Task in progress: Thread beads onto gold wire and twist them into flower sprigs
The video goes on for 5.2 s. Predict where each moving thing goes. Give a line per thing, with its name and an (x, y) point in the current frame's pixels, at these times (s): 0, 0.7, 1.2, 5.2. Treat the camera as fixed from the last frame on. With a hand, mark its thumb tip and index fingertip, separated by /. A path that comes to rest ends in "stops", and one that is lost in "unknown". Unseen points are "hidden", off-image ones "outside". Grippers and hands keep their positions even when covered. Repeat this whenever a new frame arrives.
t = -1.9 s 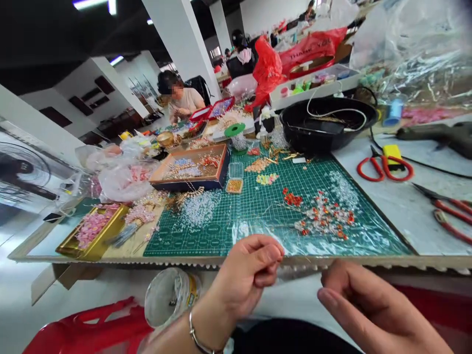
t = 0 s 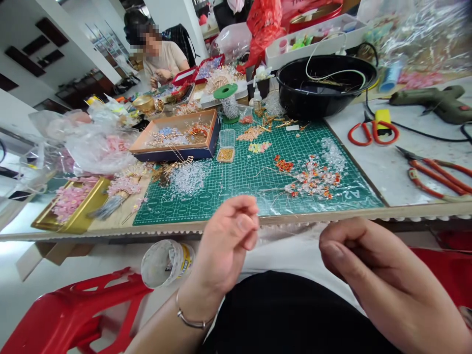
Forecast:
thin gold wire: (291, 234) (251, 233) (277, 268) hidden
left hand: (258, 219)/(260, 211) (228, 196)/(226, 209) (296, 211)/(293, 219) (279, 140)/(285, 143)
right hand: (321, 242)/(327, 260) (322, 294)/(310, 286) (266, 336)/(259, 333) (434, 197)/(427, 208)

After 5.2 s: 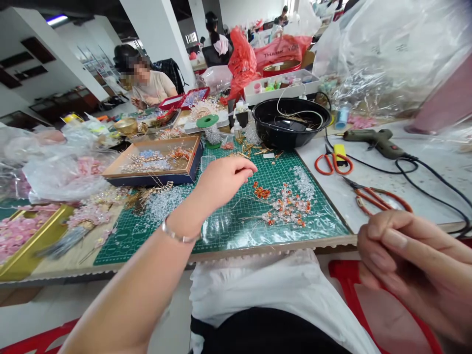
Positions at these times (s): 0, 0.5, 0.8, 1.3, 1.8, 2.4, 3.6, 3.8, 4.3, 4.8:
thin gold wire: hidden hidden hidden hidden (270, 288) (284, 298) (283, 297) (281, 293) (281, 291) (275, 279)
orange bead: hidden hidden hidden hidden hidden (265, 285) (273, 289) (275, 293) (285, 292) hidden
left hand: (252, 174)/(260, 175) (256, 188)/(260, 191) (257, 187)/(260, 192) (223, 201)/(225, 205) (289, 311)/(271, 298) (267, 295)/(260, 282) (282, 304)/(268, 286) (286, 309)/(267, 288) (279, 285)/(277, 291) (251, 256)/(273, 276)
right hand: (377, 238)/(375, 247) (325, 268)/(329, 290) unknown

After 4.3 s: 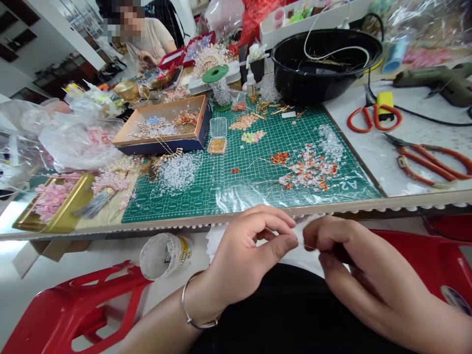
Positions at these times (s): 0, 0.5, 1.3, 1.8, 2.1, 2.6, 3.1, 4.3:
thin gold wire: (304, 246) (298, 234) (309, 240) (309, 226) (330, 257) (357, 223) hidden hidden
orange bead: (308, 248) hidden hidden hidden (325, 257) (355, 218) hidden hidden
left hand: (304, 240)/(299, 246) (272, 212)/(297, 231) (312, 250)/(314, 246) (222, 196)/(226, 205) (308, 247)/(306, 260) (345, 133)/(342, 144) (322, 123)/(320, 128) (233, 181)/(236, 186)
right hand: (325, 255)/(318, 257) (313, 243)/(314, 252) (310, 246)/(315, 258) (368, 254)/(377, 281) (352, 273)/(331, 224) (354, 229)/(365, 250) (334, 240)/(337, 247) (302, 255)/(310, 268)

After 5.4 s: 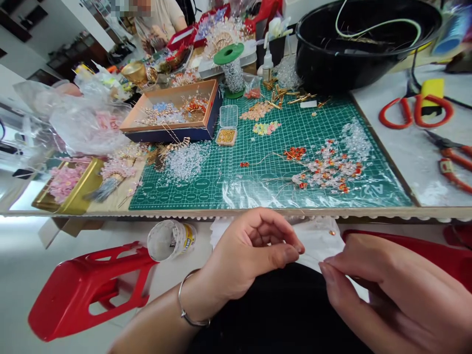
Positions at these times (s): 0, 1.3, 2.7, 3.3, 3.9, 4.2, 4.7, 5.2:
thin gold wire: (319, 261) (312, 260) (315, 269) (311, 266) (299, 263) (300, 259) (319, 258) (323, 261)
orange bead: (333, 233) (312, 228) (319, 235) (314, 230) (305, 245) (310, 241) (322, 226) (339, 228)
clear crystal bead: (299, 250) (299, 253) (312, 268) (308, 264) hidden hidden hidden hidden
left hand: (309, 261)/(287, 236) (315, 262)/(293, 241) (316, 271)/(305, 258) (300, 260)/(309, 263) (236, 175)/(242, 176) (229, 172)/(234, 174) (310, 244)/(295, 246) (327, 254)/(305, 255)
right hand: (330, 270)/(324, 277) (333, 270)/(331, 283) (324, 277)/(331, 295) (319, 274)/(318, 277) (312, 267)/(318, 282) (310, 263)/(315, 277) (340, 275)/(340, 289) (347, 275)/(350, 298)

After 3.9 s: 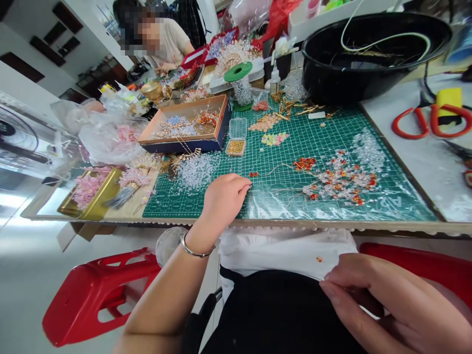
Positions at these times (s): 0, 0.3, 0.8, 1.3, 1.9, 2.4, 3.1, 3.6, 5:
thin gold wire: (313, 278) (314, 274) (334, 273) (339, 277) (338, 275) (335, 274) (341, 270) (329, 272) (337, 277)
orange bead: (319, 260) (324, 255) (336, 240) (355, 243) (345, 242) (343, 241) (343, 246) (342, 250) (340, 241)
left hand: (246, 185)/(251, 186) (239, 182)/(244, 183) (325, 258)/(309, 260) (343, 270)/(319, 270) (340, 268)/(321, 270) (344, 269)/(325, 273) (264, 204)/(269, 210) (249, 185)/(255, 186) (333, 269)/(315, 249)
right hand: (328, 283)/(334, 299) (326, 279)/(331, 294) (358, 293)/(359, 308) (366, 294)/(370, 318) (357, 296)/(360, 310) (349, 285)/(346, 301) (352, 279)/(349, 292) (346, 276)/(351, 288) (355, 290)/(357, 306)

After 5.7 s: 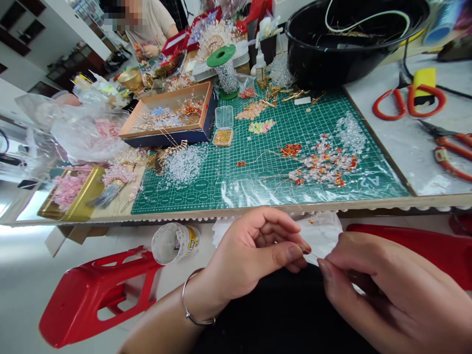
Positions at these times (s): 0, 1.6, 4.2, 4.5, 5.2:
thin gold wire: (315, 256) (313, 259) (266, 250) (285, 262) (319, 237)
orange bead: (311, 221) hidden (274, 218) (290, 245) hidden
clear crystal bead: hidden hidden (275, 226) (289, 252) hidden
left hand: (310, 251)/(295, 234) (260, 233)/(265, 218) (278, 241)/(268, 247) (289, 260)/(284, 261) (311, 230)/(310, 241)
right hand: (329, 267)/(332, 281) (348, 268)/(357, 288) (314, 248)/(296, 247) unknown

